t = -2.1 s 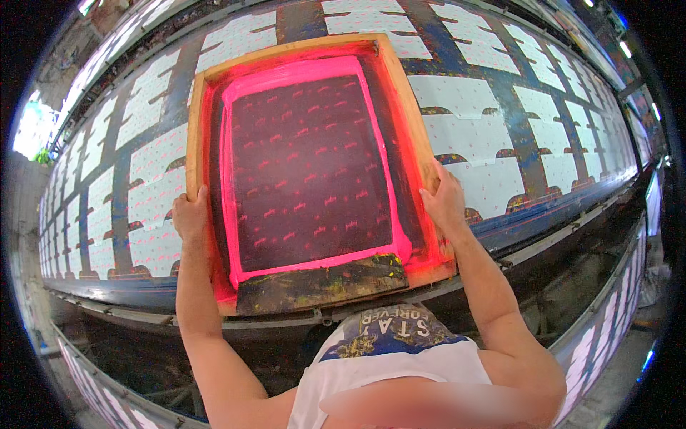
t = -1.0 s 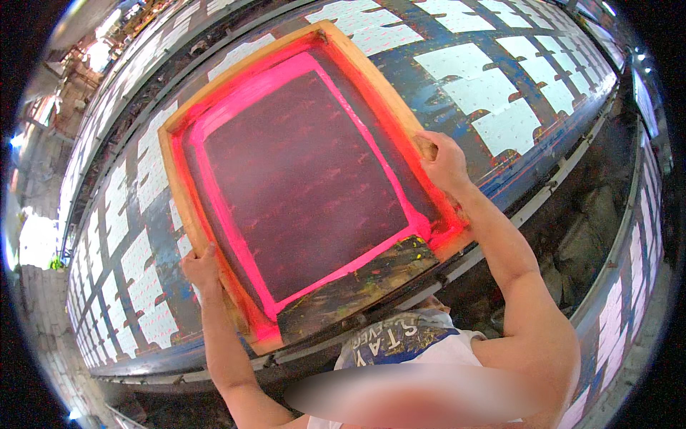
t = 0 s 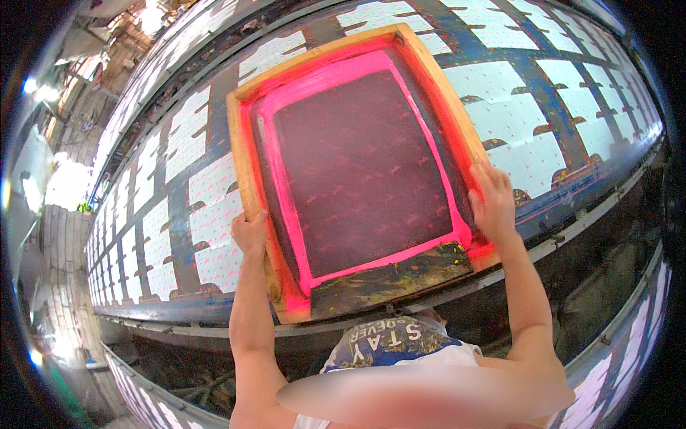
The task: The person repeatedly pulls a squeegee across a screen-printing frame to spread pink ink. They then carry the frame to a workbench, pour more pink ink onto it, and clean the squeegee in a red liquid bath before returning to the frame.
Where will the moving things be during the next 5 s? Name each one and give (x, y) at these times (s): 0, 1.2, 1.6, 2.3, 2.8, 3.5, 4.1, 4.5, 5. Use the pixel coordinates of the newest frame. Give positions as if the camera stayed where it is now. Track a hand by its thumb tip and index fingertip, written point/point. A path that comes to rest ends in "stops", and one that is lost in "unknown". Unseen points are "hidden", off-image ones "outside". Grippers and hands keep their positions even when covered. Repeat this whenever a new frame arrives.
wooden screen-printing frame: (359, 169) (352, 179) (358, 180) (355, 172) (356, 176) (360, 184) (366, 173) (359, 167) (361, 173)
dark paint-stained squeegee: (391, 282) (391, 269) (369, 188) (326, 79) (333, 84) (377, 204) (391, 275) (382, 274) (392, 281)
left hand: (264, 212)/(252, 215) (274, 200)/(265, 201) (271, 204)/(259, 204) (265, 212)/(254, 213) (265, 212)/(254, 214) (268, 198)/(256, 200) (260, 197)/(250, 205) (255, 200)/(247, 212) (267, 207)/(249, 215)
right hand: (472, 192)/(473, 168) (404, 275)/(383, 263) (373, 190)/(355, 183) (330, 79)/(315, 76) (333, 84)/(323, 83) (381, 207)/(366, 203) (376, 299)/(375, 273) (464, 205)/(464, 182) (476, 179)/(481, 149)

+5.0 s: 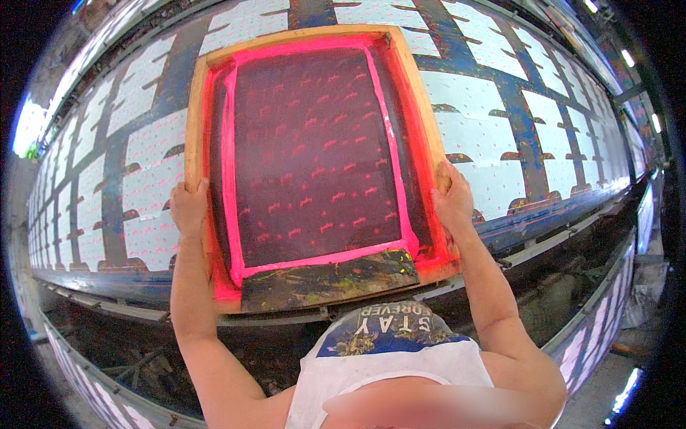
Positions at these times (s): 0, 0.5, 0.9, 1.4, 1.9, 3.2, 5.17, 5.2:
wooden screen-printing frame: (313, 159) (329, 152) (406, 135) (465, 136) (474, 138) (469, 143) (462, 151) (463, 150)
dark paint-stained squeegee: (329, 281) (336, 280) (424, 258) (484, 249) (489, 247) (495, 234) (472, 126) (474, 133)
left hand: (204, 180)/(184, 185) (200, 178)/(184, 183) (266, 154)/(250, 156) (357, 153)/(337, 150) (364, 151)/(341, 150) (385, 140)/(368, 138) (377, 143)/(355, 142) (377, 141)/(356, 140)
right hand: (433, 189)/(446, 160) (449, 177)/(455, 153) (504, 166)/(509, 144) (535, 175)/(540, 156) (537, 178)/(541, 160) (504, 241)/(493, 229) (478, 127)/(466, 120) (481, 136)/(468, 128)

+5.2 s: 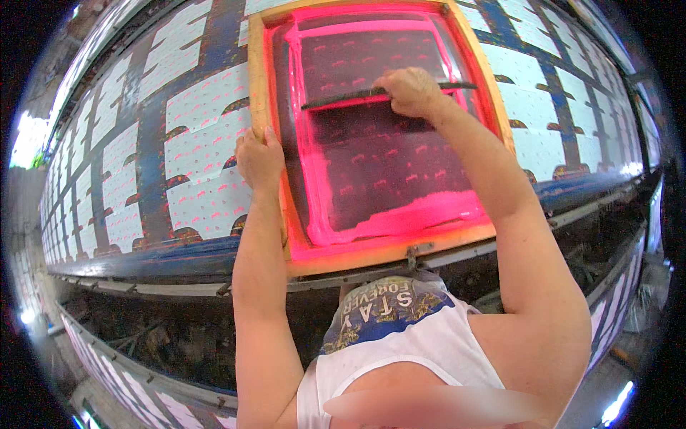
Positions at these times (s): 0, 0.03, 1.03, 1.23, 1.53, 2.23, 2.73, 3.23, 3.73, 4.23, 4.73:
wooden screen-printing frame: (381, 123) (381, 123) (378, 118) (374, 117) (390, 116) (396, 114) (473, 104) (518, 108) (521, 110) (498, 117) (520, 114)
dark paint-stained squeegee: (388, 93) (390, 100) (410, 232) (380, 227) (398, 235) (405, 242) (489, 218) (534, 209) (535, 208) (543, 205) (541, 190)
left hand: (268, 130)/(252, 132) (268, 128)/(252, 130) (261, 128)/(245, 132) (257, 129)/(238, 136) (256, 131)/(234, 140) (257, 138)/(241, 145) (343, 107)/(325, 109) (434, 107)/(420, 104) (436, 110)/(417, 107) (434, 114)/(415, 113) (449, 107)/(430, 98)
right hand: (395, 93)/(380, 87) (398, 103)/(382, 96) (408, 257)/(405, 230) (470, 198)/(475, 179) (490, 155)/(501, 131) (505, 138)/(508, 118) (549, 135)/(551, 120) (568, 142)/(572, 128) (568, 146)/(572, 131) (560, 218)/(557, 201) (546, 196)/(540, 184)

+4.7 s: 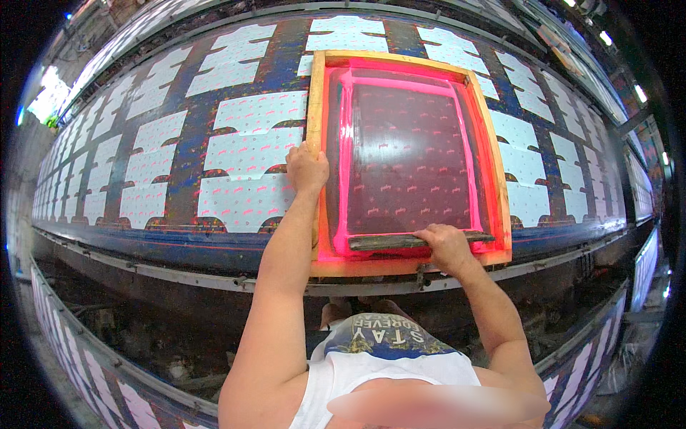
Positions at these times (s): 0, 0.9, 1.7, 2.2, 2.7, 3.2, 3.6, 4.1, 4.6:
wooden screen-printing frame: (409, 159) (403, 163) (400, 158) (403, 162) (406, 166) (405, 162) (395, 160) (410, 161) (419, 158)
dark paint-stained squeegee: (420, 240) (416, 148) (407, 81) (412, 111) (421, 210) (418, 253) (387, 257) (410, 262) (413, 263)
left hand: (320, 154)/(305, 147) (316, 155)/(301, 151) (308, 161)/(295, 154) (311, 155)/(298, 151) (316, 147)/(301, 146) (313, 145)/(298, 145) (302, 145)/(284, 153) (300, 151)/(279, 155) (291, 157)/(278, 155)
right hand: (428, 248)/(419, 234) (421, 150)/(412, 142) (412, 81)/(404, 76) (419, 113)/(412, 109) (429, 213)/(418, 206) (410, 266)/(413, 247) (467, 234)/(470, 221) (486, 202)/(498, 182) (500, 193)/(505, 175)

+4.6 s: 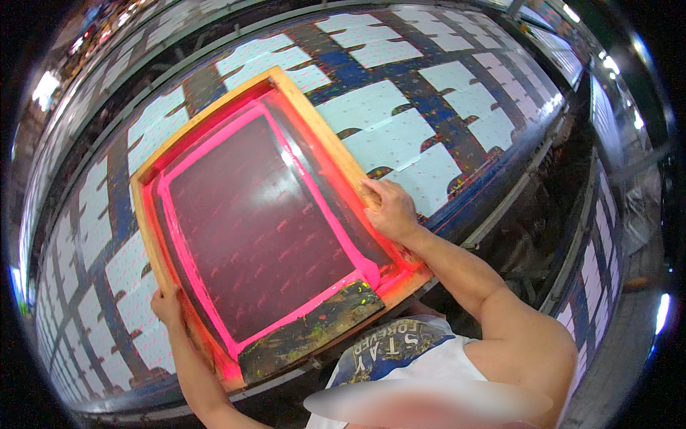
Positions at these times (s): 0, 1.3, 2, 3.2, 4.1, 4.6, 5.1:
wooden screen-printing frame: (263, 225) (388, 144) (380, 161) (384, 152) (375, 154) (381, 154) (387, 163)
dark paint-stained squeegee: (313, 332) (458, 227) (442, 239) (404, 163) (345, 73) (361, 97) (418, 180)
left hand: (173, 285)/(165, 288) (285, 210)/(275, 214) (301, 202)/(282, 211) (306, 194)/(293, 202) (303, 202)/(289, 210) (301, 198)/(288, 210) (300, 188)/(284, 201)
right hand: (371, 206)/(365, 181) (470, 145)/(467, 126) (478, 230)/(463, 220) (411, 162)/(395, 158) (341, 75)/(327, 77) (360, 100)/(346, 101) (423, 181)/(408, 183)

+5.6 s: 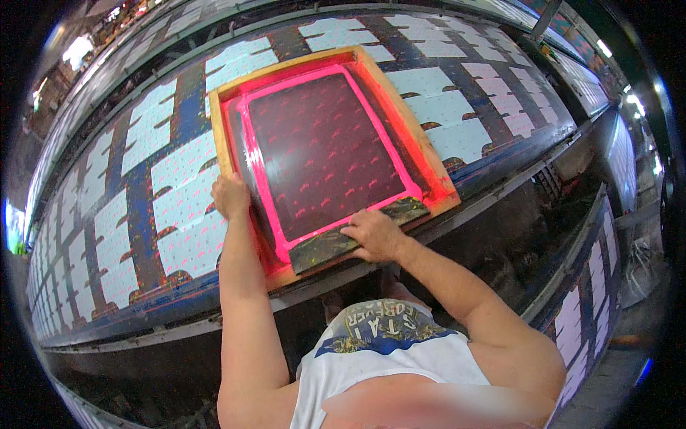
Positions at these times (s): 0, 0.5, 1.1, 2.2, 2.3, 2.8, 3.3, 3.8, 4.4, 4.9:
wooden screen-printing frame: (324, 156) (317, 156) (323, 151) (409, 113) (419, 111) (434, 112) (424, 123) (430, 114) (436, 118) (431, 121)
dark paint-stained squeegee: (359, 235) (356, 243) (362, 240) (458, 183) (467, 181) (483, 180) (483, 179) (479, 172) (480, 171) (436, 103)
left hand: (236, 174)/(223, 180) (228, 176)/(217, 194) (233, 186)/(217, 196) (318, 138)/(304, 145) (334, 137)/(321, 144) (357, 140)/(342, 147) (368, 139)/(353, 145) (375, 130)/(362, 137) (376, 131)/(362, 136) (370, 130)/(356, 141)
right hand: (353, 251)/(347, 231) (408, 186)/(401, 175) (416, 154)/(420, 128) (476, 121)/(477, 106) (483, 121)/(483, 107) (493, 123)/(494, 110) (501, 156)/(495, 140) (488, 174)/(476, 168) (486, 175)/(475, 168) (435, 105)/(425, 102)

